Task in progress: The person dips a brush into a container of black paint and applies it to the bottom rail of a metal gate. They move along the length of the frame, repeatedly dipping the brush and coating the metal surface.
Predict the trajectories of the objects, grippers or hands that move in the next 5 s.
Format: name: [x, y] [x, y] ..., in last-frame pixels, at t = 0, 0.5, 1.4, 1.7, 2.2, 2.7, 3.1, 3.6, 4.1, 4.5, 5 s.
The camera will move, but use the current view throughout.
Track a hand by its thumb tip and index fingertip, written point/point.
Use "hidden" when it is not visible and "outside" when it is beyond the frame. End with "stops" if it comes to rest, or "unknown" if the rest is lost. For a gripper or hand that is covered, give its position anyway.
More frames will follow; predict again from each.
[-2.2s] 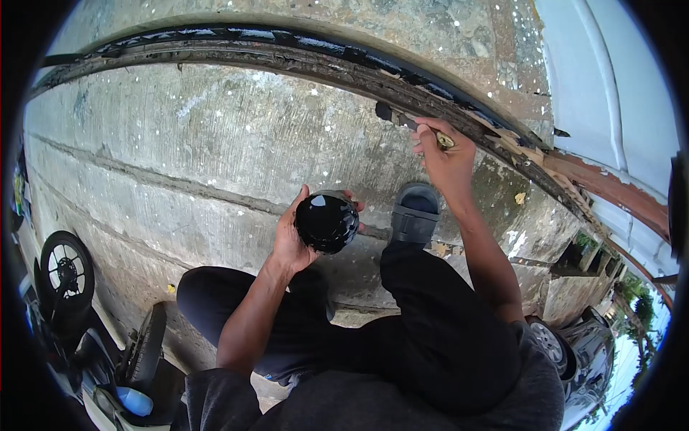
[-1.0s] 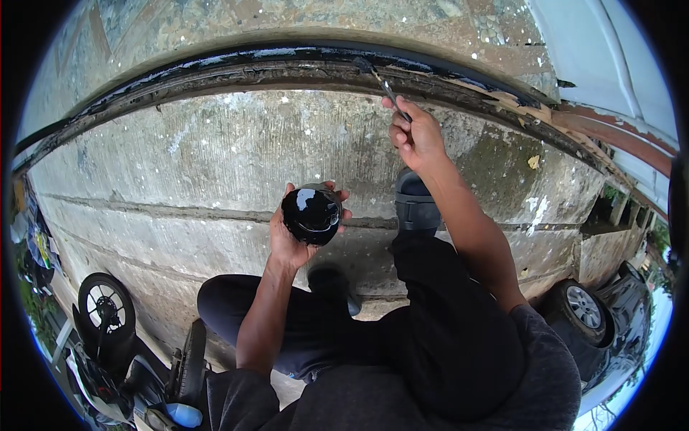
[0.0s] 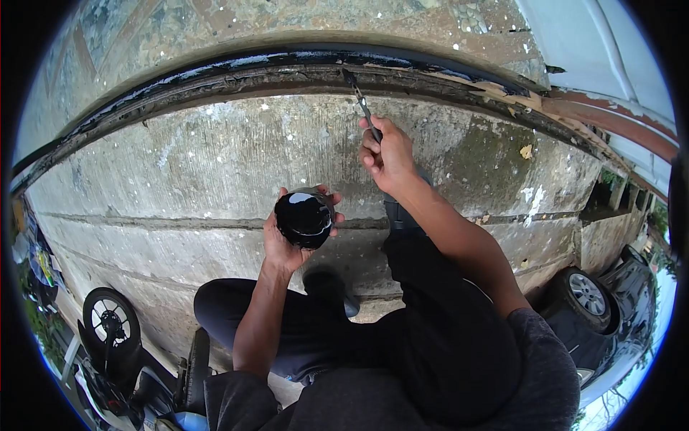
round container of black paint: [304, 219] [305, 216] [304, 217] [304, 217] [304, 220] [305, 220] [295, 220] [292, 222] [291, 226] [291, 228] [294, 222]
paintbrush with dark handle: [363, 105] [359, 98] [366, 101] [370, 101] [359, 97] [357, 98] [330, 99] [335, 89] [310, 107] [327, 79] [319, 97]
left hand: [276, 188]/[322, 187] [278, 186]/[324, 185] [276, 187]/[323, 186] [275, 186]/[322, 185] [276, 190]/[324, 188] [278, 191]/[325, 190] [265, 191]/[311, 186] [261, 193]/[308, 189] [256, 198]/[304, 192] [259, 198]/[306, 193] [264, 194]/[310, 188]
right hand: [375, 114]/[363, 122] [368, 102]/[354, 111] [376, 113]/[364, 121] [381, 113]/[369, 122] [369, 104]/[357, 114] [368, 109]/[357, 118] [344, 107]/[334, 119] [349, 94]/[337, 105] [325, 112]/[317, 125] [338, 93]/[327, 106] [331, 103]/[322, 115]

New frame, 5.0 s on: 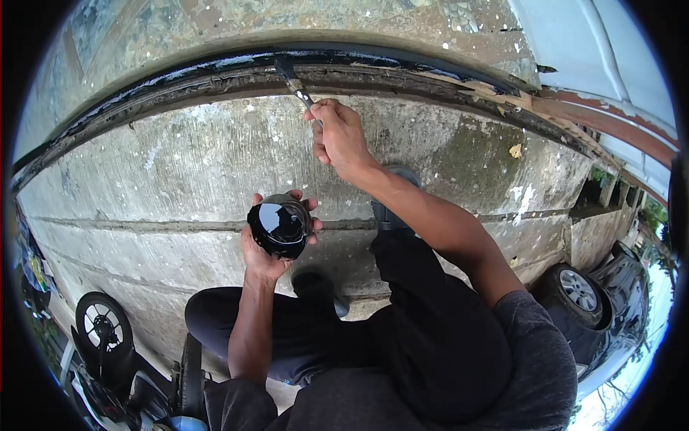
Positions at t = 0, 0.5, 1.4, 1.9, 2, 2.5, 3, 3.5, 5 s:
round container of black paint: [280, 226] [279, 228] [264, 238] [270, 237] [271, 235] [270, 229] [271, 227] [310, 217] [303, 177]
paintbrush with dark handle: [305, 98] [299, 78] [296, 91] [286, 92] [318, 108] [246, 90] [290, 97] [411, 124] [382, 94]
left hand: [249, 198]/[295, 191] [246, 197]/[295, 192] [230, 210]/[275, 202] [237, 208]/[283, 201] [236, 207]/[283, 200] [240, 202]/[285, 195] [239, 200]/[284, 192] [275, 178]/[334, 179] [284, 152]/[327, 139]
right hand: [316, 104]/[307, 117] [315, 95]/[321, 96] [303, 103]/[309, 104] [295, 100]/[304, 101] [322, 115]/[328, 120] [258, 107]/[263, 99] [301, 116]/[307, 109] [425, 139]/[424, 146] [392, 111]/[396, 109]

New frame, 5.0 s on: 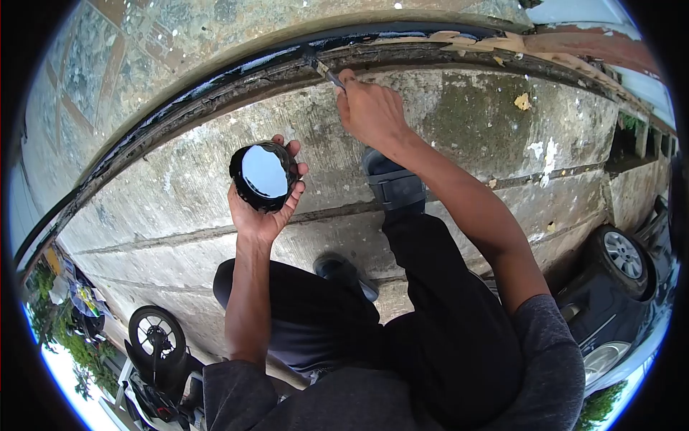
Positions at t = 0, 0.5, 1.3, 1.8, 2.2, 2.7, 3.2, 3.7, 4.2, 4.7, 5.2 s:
round container of black paint: [264, 176] [269, 163] [263, 156] [261, 161] [259, 163] [275, 156] [309, 148] [317, 137] [312, 134] [288, 139] [282, 142]
paintbrush with dark handle: [331, 77] [332, 77] [322, 92] [323, 81] [346, 76] [362, 101] [343, 159] [350, 147] [379, 100] [354, 83] [367, 72]
left hand: [241, 158]/[280, 136] [247, 145]/[284, 126] [244, 140]/[278, 122] [237, 146]/[272, 126] [237, 148]/[273, 128] [250, 140]/[285, 123] [271, 127]/[311, 119] [278, 115]/[320, 108] [281, 115]/[319, 108] [261, 122]/[300, 108] [255, 124]/[295, 111]
right hand: [345, 90]/[351, 87] [349, 92]/[353, 82] [336, 104]/[342, 92] [328, 96]/[337, 93] [350, 88]/[358, 83] [373, 116]/[377, 114] [363, 170]/[373, 164] [373, 162]/[378, 150] [392, 119]/[397, 113] [371, 100]/[373, 97] [377, 89]/[377, 84]

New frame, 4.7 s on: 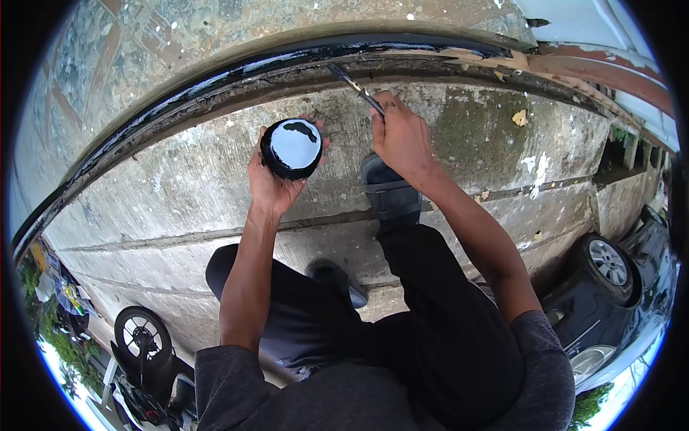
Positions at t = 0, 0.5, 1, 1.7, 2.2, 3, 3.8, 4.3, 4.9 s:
round container of black paint: [292, 149] [287, 152] [286, 154] [284, 156] [280, 159] [287, 159] hidden hidden [238, 187]
paintbrush with dark handle: [363, 94] [376, 83] [379, 102] [408, 98] [397, 107] [412, 80] hidden hidden [449, 32]
left hand: [264, 129]/[306, 117] [259, 131]/[302, 120] [259, 135]/[302, 123] [255, 136]/[300, 123] [252, 139]/[296, 126] [259, 138]/[304, 125] unknown
right hand: [379, 113]/[381, 110] [385, 102]/[385, 97] [388, 114]/[392, 111] [407, 92]/[397, 101] [398, 122]/[401, 124] [416, 96]/[422, 89] unknown

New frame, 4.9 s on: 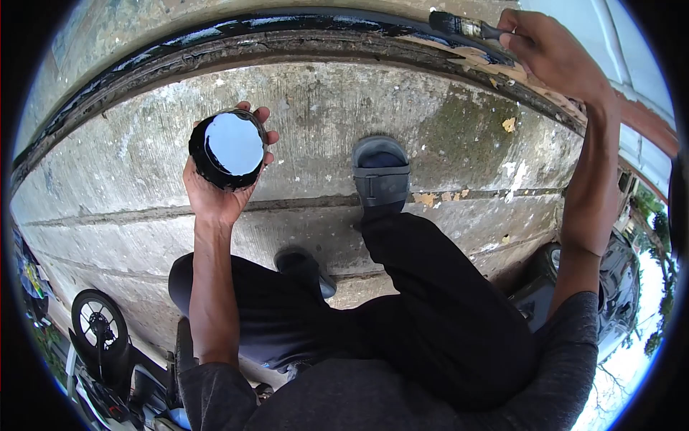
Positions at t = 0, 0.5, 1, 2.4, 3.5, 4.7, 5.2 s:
round container of black paint: [228, 149] [228, 153] [228, 154] [220, 155] [215, 160] [263, 122] [232, 192]
paintbrush with dark handle: [484, 31] [423, 77] [417, 76] [415, 73] [422, 73] [435, 2] [496, 26]
left hand: [195, 127]/[245, 104] [198, 134]/[248, 111] [199, 135]/[247, 111] [193, 138]/[238, 114] [188, 144]/[232, 117] [227, 99]/[284, 73] [194, 180]/[241, 131]
right hand: [501, 36]/[504, 34] [429, 91]/[432, 93] [428, 89]/[430, 88] [413, 84]/[408, 89] [416, 87]/[422, 82] outside [523, 36]/[507, 29]

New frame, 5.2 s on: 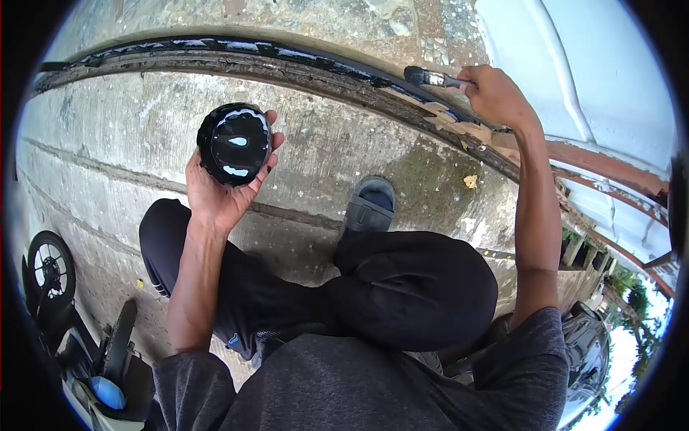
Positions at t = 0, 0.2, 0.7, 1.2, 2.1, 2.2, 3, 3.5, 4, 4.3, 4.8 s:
round container of black paint: [234, 144] [236, 133] [212, 144] [219, 145] [219, 141] [220, 142] [220, 144] [220, 145] [225, 143] [224, 142] [219, 148]
paintbrush with dark handle: [450, 81] [416, 127] [390, 112] [396, 110] [389, 133] [389, 139] [394, 113] [386, 128] [402, 115] [407, 128] [361, 80]
left hand: [213, 127]/[255, 107] [214, 126]/[248, 104] [190, 139]/[220, 114] [198, 137]/[231, 113] [200, 135]/[232, 113] [199, 137]/[231, 114] [200, 142]/[231, 117] [202, 134]/[236, 116] [209, 132]/[242, 115] [207, 131]/[240, 113] [199, 139]/[231, 118]
right hand: [469, 87]/[459, 84] [423, 136]/[425, 139] [387, 122]/[389, 127] [392, 122]/[397, 124] [388, 146]/[391, 148] [388, 149]/[392, 152] [388, 122]/[391, 126] [382, 134]/[382, 140] [403, 126]/[403, 127] [409, 142]/[411, 136] [377, 75]/[372, 71]

